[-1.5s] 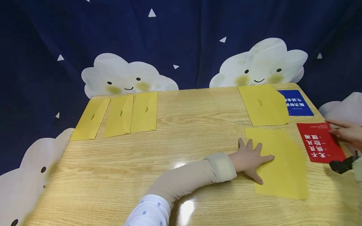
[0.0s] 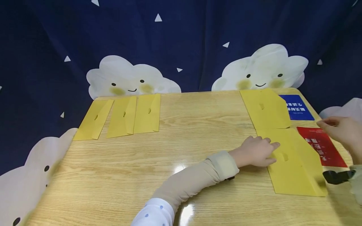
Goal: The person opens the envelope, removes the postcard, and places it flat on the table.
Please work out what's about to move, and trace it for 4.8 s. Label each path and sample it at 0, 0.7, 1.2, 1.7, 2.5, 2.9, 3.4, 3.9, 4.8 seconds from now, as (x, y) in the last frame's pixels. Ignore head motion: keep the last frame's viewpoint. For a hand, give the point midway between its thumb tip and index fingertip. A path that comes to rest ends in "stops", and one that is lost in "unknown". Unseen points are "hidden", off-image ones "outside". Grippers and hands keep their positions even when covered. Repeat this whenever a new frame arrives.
left hand: (279, 153) (254, 143) (216, 139) (188, 134) (158, 121) (148, 117) (143, 116) (145, 117) (149, 121)
right hand: (320, 123) (284, 128) (260, 128) (241, 127) (203, 118) (187, 116) (170, 118) (157, 121) unknown

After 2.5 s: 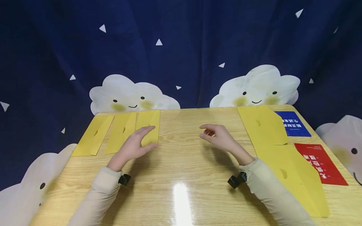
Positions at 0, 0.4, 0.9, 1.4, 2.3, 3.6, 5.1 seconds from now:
yellow envelope: (148, 124) (148, 124) (148, 124) (147, 128) (149, 129) (161, 134) (178, 143)
left hand: (157, 135) (148, 131) (143, 129) (144, 131) (148, 134) (159, 142) (175, 152)
right hand: (201, 132) (186, 130) (169, 132) (157, 135) unknown

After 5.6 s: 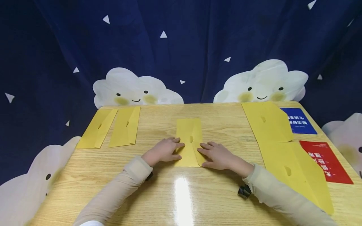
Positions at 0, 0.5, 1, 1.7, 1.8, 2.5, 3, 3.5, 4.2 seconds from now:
yellow envelope: (189, 141) (195, 145) (197, 145) (197, 146) (197, 146) (197, 146) (198, 146) (199, 146) (202, 146)

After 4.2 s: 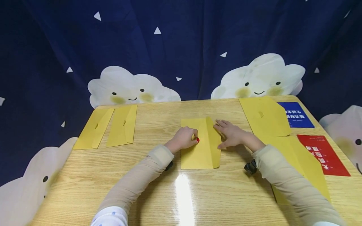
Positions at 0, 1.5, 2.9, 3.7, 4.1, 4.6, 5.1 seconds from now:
left hand: (199, 140) (208, 138) stops

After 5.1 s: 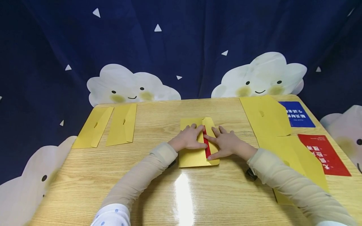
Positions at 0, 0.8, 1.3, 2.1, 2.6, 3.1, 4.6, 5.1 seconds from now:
red postcard with two lines of text: (206, 143) (208, 142) (210, 142) (211, 141) (213, 140) (221, 140) (241, 136) (237, 129)
left hand: (207, 139) (207, 139) (207, 139) (208, 139) (207, 139) (208, 140) (197, 150) (197, 144)
right hand: (207, 146) (212, 147) (218, 146) (214, 134) (218, 134) (228, 133) (250, 128) (245, 122)

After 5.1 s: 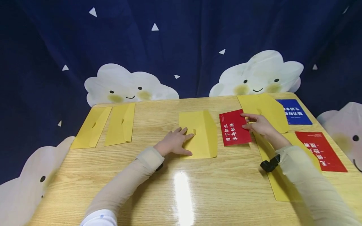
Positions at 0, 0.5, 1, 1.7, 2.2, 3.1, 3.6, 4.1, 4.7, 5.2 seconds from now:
yellow envelope: (197, 134) (198, 127) (199, 123) (200, 118) stops
red postcard with two lines of text: (235, 127) (232, 121) (231, 115) (231, 112) stops
right hand: (243, 120) (240, 114) (240, 111) (241, 107) (242, 108) (242, 109) (241, 113) (237, 123) (220, 134) (197, 141)

